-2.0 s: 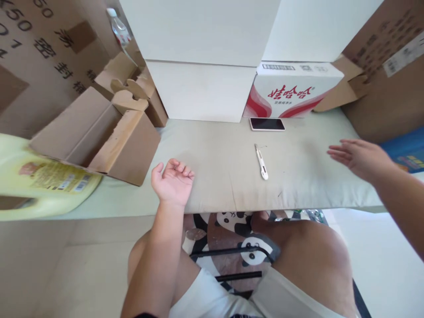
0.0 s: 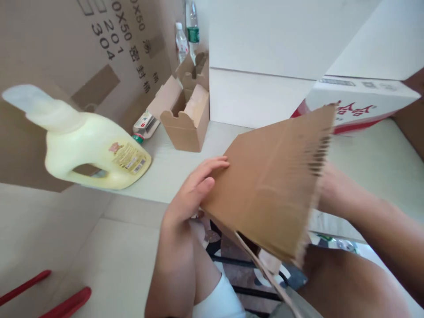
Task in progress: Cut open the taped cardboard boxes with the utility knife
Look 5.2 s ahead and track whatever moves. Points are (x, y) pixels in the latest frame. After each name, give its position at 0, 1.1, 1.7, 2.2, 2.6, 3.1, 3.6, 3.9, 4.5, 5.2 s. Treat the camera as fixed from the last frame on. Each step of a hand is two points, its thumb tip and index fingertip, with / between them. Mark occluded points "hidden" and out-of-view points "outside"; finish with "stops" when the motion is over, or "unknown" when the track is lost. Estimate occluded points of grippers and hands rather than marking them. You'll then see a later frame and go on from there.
brown cardboard box with torn taped seam: (268, 185) (246, 201) (248, 177) (256, 179) (239, 165) (242, 134) (253, 161) (236, 169) (238, 169) (234, 168)
white utility knife: (304, 169) (304, 169) (304, 169) (304, 169) (304, 169) (304, 169) (304, 169) (304, 169) (314, 161) (327, 197)
left hand: (213, 171)/(224, 161) (246, 149)/(230, 160) (232, 155)/(227, 164) (247, 159)/(243, 150) (222, 150)/(221, 145) (236, 153)/(233, 160) (244, 161)/(231, 151) (252, 168)/(248, 158) stops

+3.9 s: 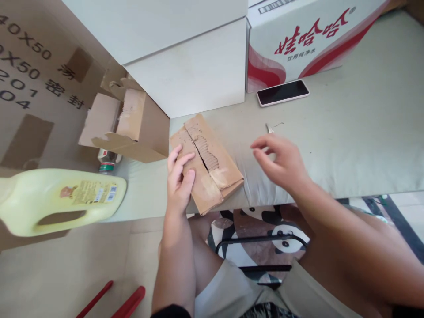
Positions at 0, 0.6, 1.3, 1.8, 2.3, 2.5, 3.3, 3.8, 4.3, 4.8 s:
white utility knife: (270, 130) (259, 138) (264, 186) (268, 183) (269, 189) (257, 198) (259, 209) (257, 205) (263, 206) (268, 207)
right hand: (253, 154)/(247, 152) (259, 154)/(250, 139) (238, 187)/(232, 187) (234, 183)/(231, 182) (229, 184)/(223, 182) (224, 188)/(221, 186) (227, 192)/(230, 195) (229, 191)/(230, 191) (231, 192)/(234, 195) (236, 192)/(239, 198)

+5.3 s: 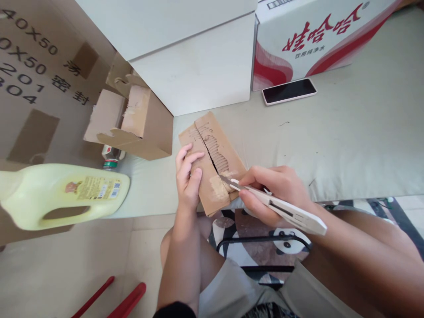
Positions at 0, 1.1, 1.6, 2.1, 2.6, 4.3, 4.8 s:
white utility knife: (278, 206) (281, 199) (302, 189) (280, 168) (255, 162) (258, 144) (258, 144)
right hand: (243, 189)/(246, 196) (244, 188)/(245, 191) (256, 171)/(255, 178) (251, 158)/(258, 160) (259, 163)/(248, 159) (258, 160)/(248, 160) (257, 163)/(253, 157)

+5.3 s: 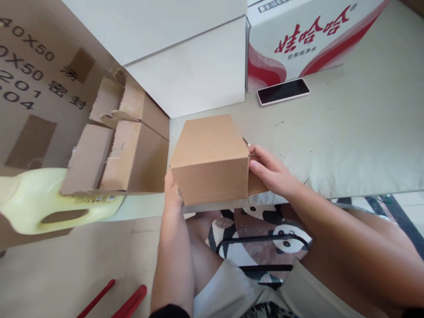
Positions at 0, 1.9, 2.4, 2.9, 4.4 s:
right hand: (243, 162)/(245, 162) (243, 167)/(247, 169) stops

